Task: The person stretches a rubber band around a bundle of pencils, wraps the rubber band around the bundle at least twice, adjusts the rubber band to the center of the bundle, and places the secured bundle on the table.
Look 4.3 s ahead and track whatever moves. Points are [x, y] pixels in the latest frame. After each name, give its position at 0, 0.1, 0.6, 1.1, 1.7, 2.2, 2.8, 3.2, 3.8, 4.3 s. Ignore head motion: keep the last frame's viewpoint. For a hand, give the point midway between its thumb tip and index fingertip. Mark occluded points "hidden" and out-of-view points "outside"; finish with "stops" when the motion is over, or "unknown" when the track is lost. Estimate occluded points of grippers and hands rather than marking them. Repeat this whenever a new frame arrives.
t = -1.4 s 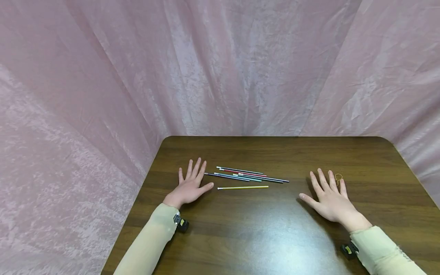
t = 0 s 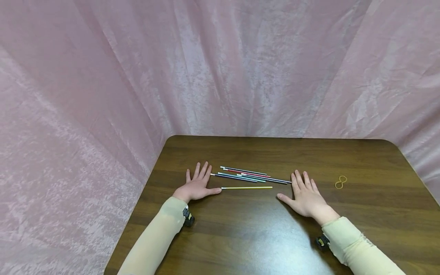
left hand: [214, 176] [215, 176] [219, 176] [218, 172] [222, 171] [224, 171] [227, 174] [227, 174] [234, 172] [240, 177]

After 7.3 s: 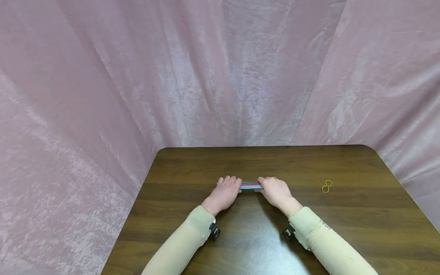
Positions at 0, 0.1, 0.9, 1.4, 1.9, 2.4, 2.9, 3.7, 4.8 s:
left hand: [238, 188] [238, 188] [234, 187] [236, 182] stops
right hand: [256, 188] [256, 188] [265, 184] [262, 181] stops

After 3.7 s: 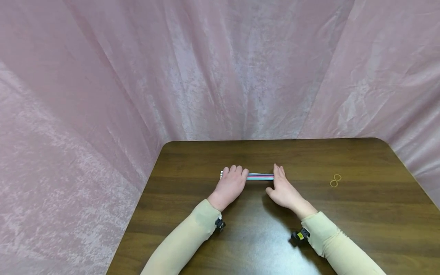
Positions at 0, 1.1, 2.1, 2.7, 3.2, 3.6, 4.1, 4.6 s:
bundle of colored pencils: [248, 176] [248, 174] [242, 178] [244, 179] [244, 179] [249, 177] [255, 178] [259, 179]
yellow rubber band: [335, 180] [335, 180] [335, 180] [334, 182] [334, 178] [322, 174] [307, 178] [296, 175]
left hand: [241, 175] [240, 173] [237, 179] [239, 180] [239, 180] [245, 178] [248, 178] [253, 181]
right hand: [269, 175] [267, 175] [331, 174] [330, 180] [329, 178] [318, 172] [301, 174] [291, 174]

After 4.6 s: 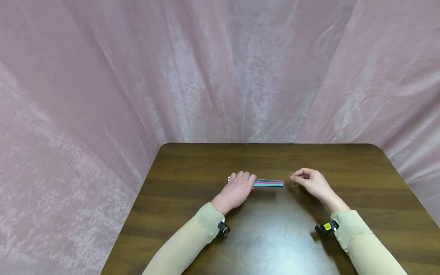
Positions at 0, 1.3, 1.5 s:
yellow rubber band: [293, 180] [281, 186] [283, 186]
right hand: [288, 178] [277, 183] [279, 182]

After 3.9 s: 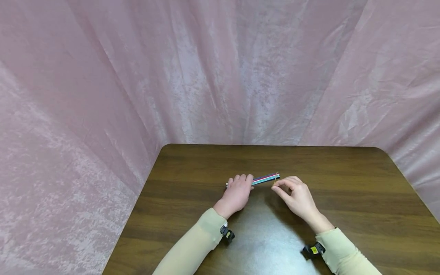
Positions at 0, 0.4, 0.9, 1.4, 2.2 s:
yellow rubber band: [276, 181] [274, 179] [275, 183] [261, 179] [264, 180]
right hand: [272, 187] [271, 191] [265, 191] [258, 198] [260, 199]

